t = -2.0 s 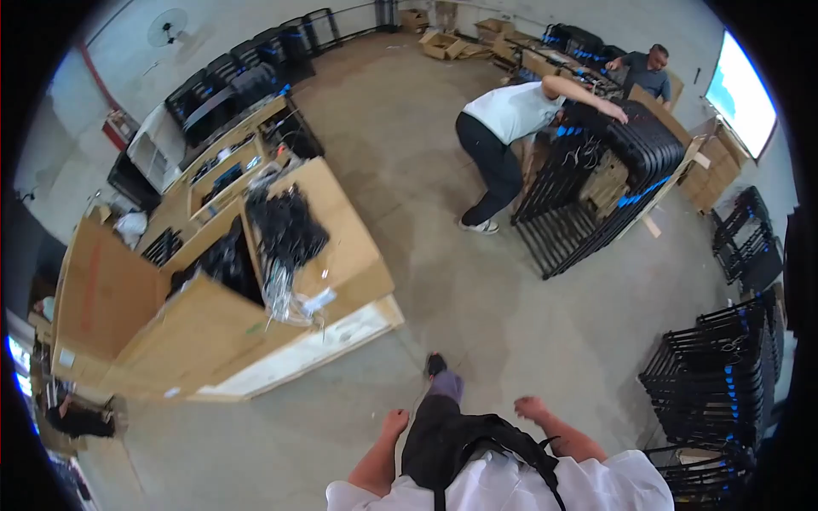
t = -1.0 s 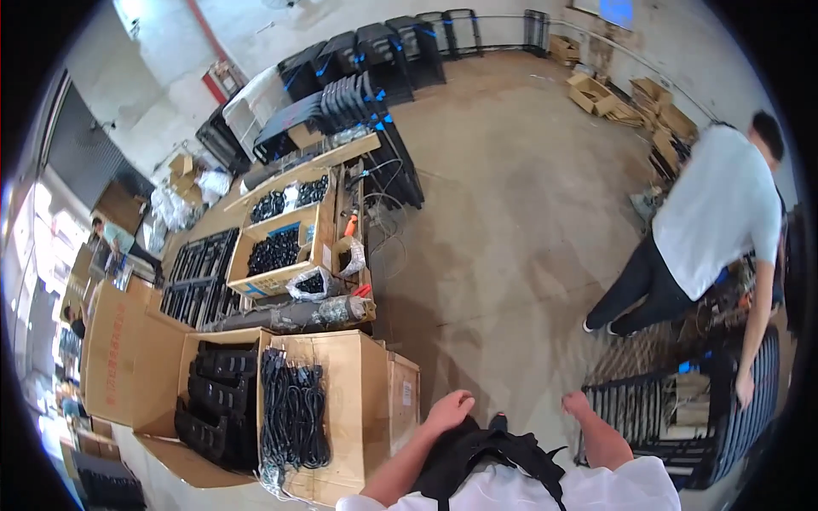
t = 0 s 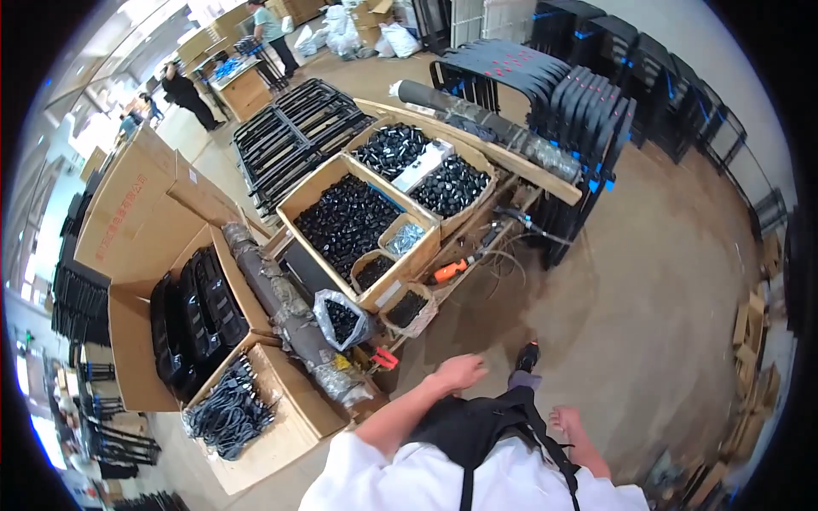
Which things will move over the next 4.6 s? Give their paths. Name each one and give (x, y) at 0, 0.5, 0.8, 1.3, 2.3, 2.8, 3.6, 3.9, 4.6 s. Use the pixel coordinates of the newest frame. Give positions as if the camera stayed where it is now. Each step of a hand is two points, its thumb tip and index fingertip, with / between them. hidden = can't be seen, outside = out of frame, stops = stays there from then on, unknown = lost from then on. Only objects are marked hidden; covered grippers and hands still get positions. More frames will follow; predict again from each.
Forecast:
black tubular frame with blue tape: (601, 179) (601, 179) (616, 150) (670, 136) (653, 182) (635, 212) (590, 114) (480, 145) (405, 228)
left hand: (485, 373)/(482, 366) (467, 349)/(465, 352) (486, 340)/(480, 347) (536, 265)/(528, 268) (660, 218)/(656, 218) (638, 237)/(630, 238) (533, 233)/(529, 241) (361, 295)/(368, 301) (326, 370)/(331, 373)

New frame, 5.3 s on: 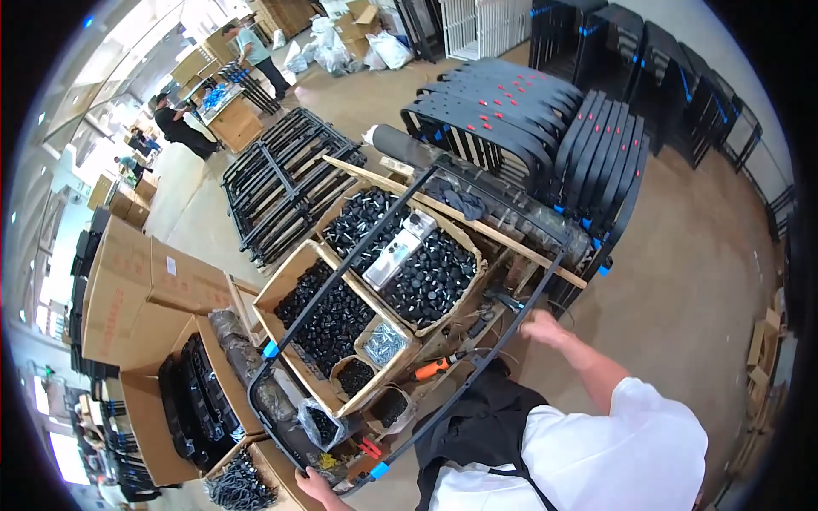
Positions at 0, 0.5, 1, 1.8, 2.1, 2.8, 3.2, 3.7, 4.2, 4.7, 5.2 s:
black pneumatic drill with air hose: (507, 303) (509, 301) (562, 319) (602, 231) (601, 229) (599, 240) (599, 238) (576, 210) (437, 129) (433, 131) (433, 139)
left hand: (306, 469)/(297, 470) (435, 384)/(432, 378) (496, 333)/(496, 327) (603, 207)/(603, 212) (599, 210)/(600, 214) (603, 221)/(600, 227) (609, 218)/(605, 224) (578, 188)/(577, 197) (431, 112)/(435, 121) (426, 115)/(432, 122) (426, 121)/(431, 126)
right hand: (522, 333)/(520, 328) (499, 306)/(504, 290) (563, 332)/(563, 321) (596, 244)/(605, 251) (595, 244)/(603, 250) (591, 258)/(593, 260) (596, 255)/(598, 259) (567, 227)/(577, 231) (441, 142)/(452, 148) (437, 141)/(448, 146) (438, 150)/(448, 155)

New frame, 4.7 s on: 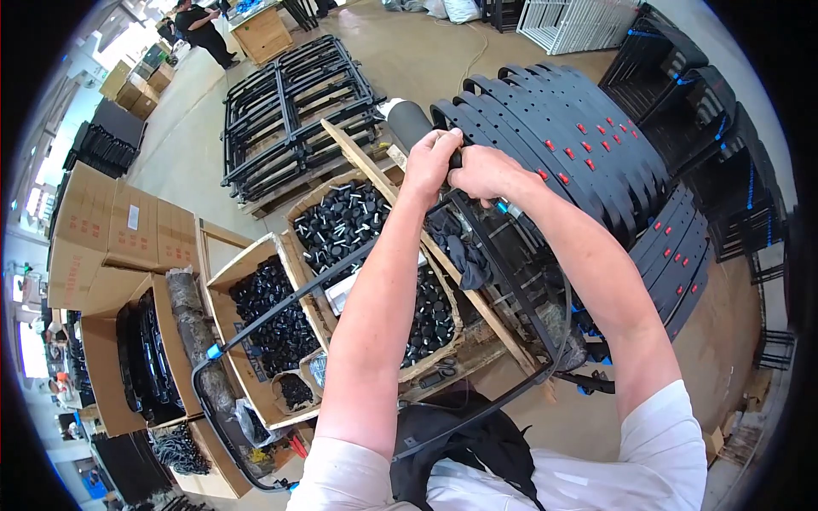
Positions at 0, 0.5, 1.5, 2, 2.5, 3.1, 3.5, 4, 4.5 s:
black pneumatic drill with air hose: (458, 162) (454, 173) (415, 196) (271, 280) (273, 275) (283, 283) (290, 282) (284, 274) (356, 411)
left hand: (457, 132)/(462, 144) (454, 141)/(459, 148) (414, 163)/(423, 171) (258, 250)/(268, 256) (265, 248)/(276, 255) (272, 259)/(284, 262) (275, 260)/(289, 261) (269, 253)/(282, 257) (349, 403)/(359, 392)
right hand: (458, 180)/(471, 188) (454, 190)/(466, 195) (419, 222)/(434, 223) (274, 299)/(292, 297) (277, 298)/(297, 299) (283, 302)/(301, 291) (295, 303)/(308, 300) (297, 296)/(304, 291) (361, 431)/(387, 427)

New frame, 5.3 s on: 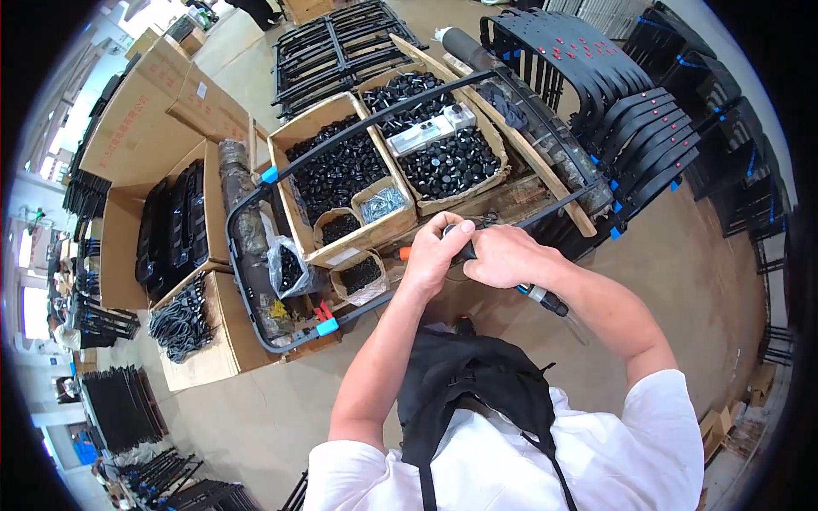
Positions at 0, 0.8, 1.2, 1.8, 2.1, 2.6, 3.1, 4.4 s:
black pneumatic drill with air hose: (465, 250) (468, 256) (473, 254) (356, 234) (320, 250) (307, 228) (303, 229) (300, 225)
left hand: (469, 223)/(468, 228) (473, 236)/(470, 240) (478, 233)/(475, 236) (348, 226)/(341, 223) (304, 231)/(324, 241) (297, 210)/(302, 226) (293, 208)/(297, 226) (293, 208)/(291, 226)
right hand: (477, 269)/(492, 265) (479, 277)/(486, 267) (481, 274)/(490, 264) (359, 251)/(356, 219) (340, 263)/(322, 229) (317, 240)/(305, 213) (309, 241)/(304, 213) (307, 240)/(302, 220)

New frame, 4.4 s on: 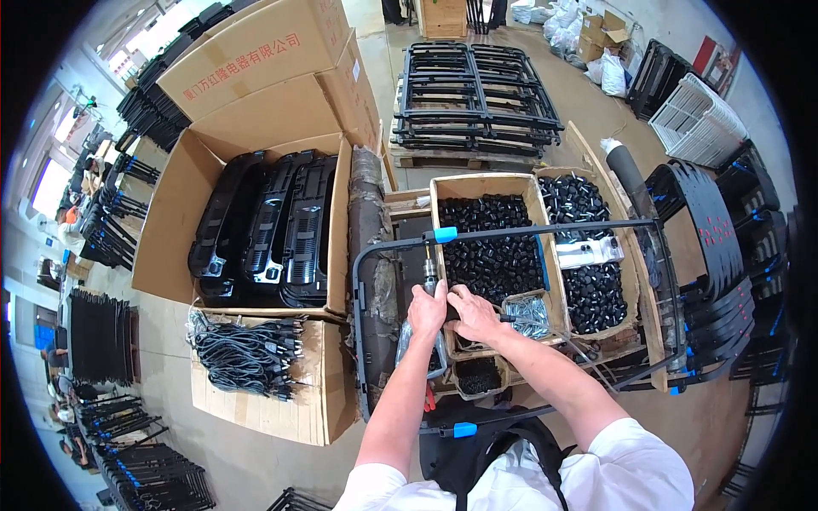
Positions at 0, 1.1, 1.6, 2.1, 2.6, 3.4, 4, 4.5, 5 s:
black pneumatic drill with air hose: (444, 303) (462, 309) (461, 308) (460, 303) (460, 297) (461, 305) (462, 318) (475, 458) (459, 468)
left hand: (443, 282)/(423, 293) (460, 291)/(438, 298) (460, 289)/(438, 296) (459, 285)/(437, 289) (459, 279)/(436, 284) (461, 285)/(436, 287) (462, 297)/(436, 299) (481, 446)/(466, 445) (454, 453)/(448, 457)
right hand: (450, 325)/(451, 301) (469, 328)/(470, 295) (470, 327)/(471, 295) (467, 323)/(470, 289) (467, 317)/(469, 286) (466, 323)/(464, 295) (469, 339)/(467, 310) (489, 474)/(487, 450) (470, 483)/(465, 458)

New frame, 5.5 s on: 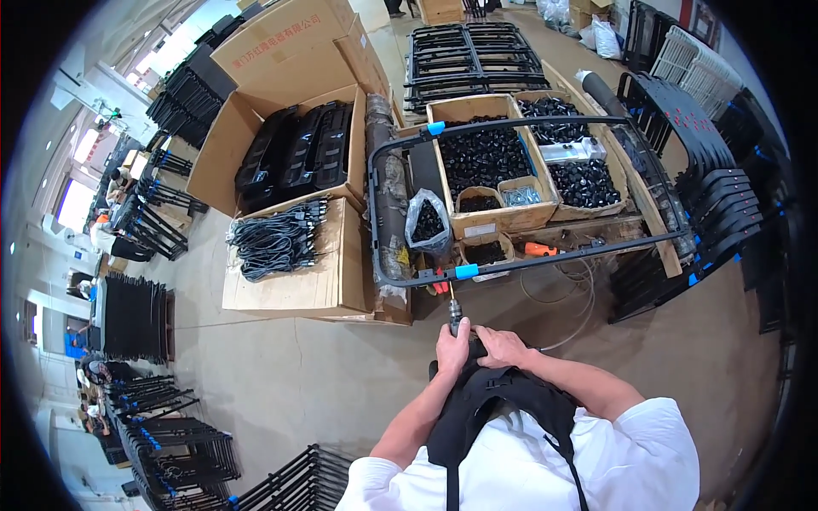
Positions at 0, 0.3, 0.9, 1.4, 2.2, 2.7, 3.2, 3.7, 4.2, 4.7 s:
black pneumatic drill with air hose: (469, 342) (469, 341) (467, 334) (465, 335) (466, 344) (479, 342) (479, 340) (480, 335) (479, 328) (482, 334)
left hand: (465, 320)/(458, 331) (463, 319)/(457, 329) (464, 312)/(452, 322) (462, 311)/(451, 320) (463, 320)/(454, 328) (476, 320)/(468, 331) (476, 318)/(467, 328) (477, 314)/(465, 321) (476, 305)/(462, 313) (481, 311)/(466, 318)
right hand: (480, 362)/(477, 329) (478, 360)/(478, 326) (476, 356)/(476, 316) (473, 354)/(471, 331) (475, 361)/(474, 341) (488, 364)/(490, 333) (488, 361)/(491, 327) (489, 356)/(492, 316) (488, 348)/(488, 313) (491, 353)/(488, 330)

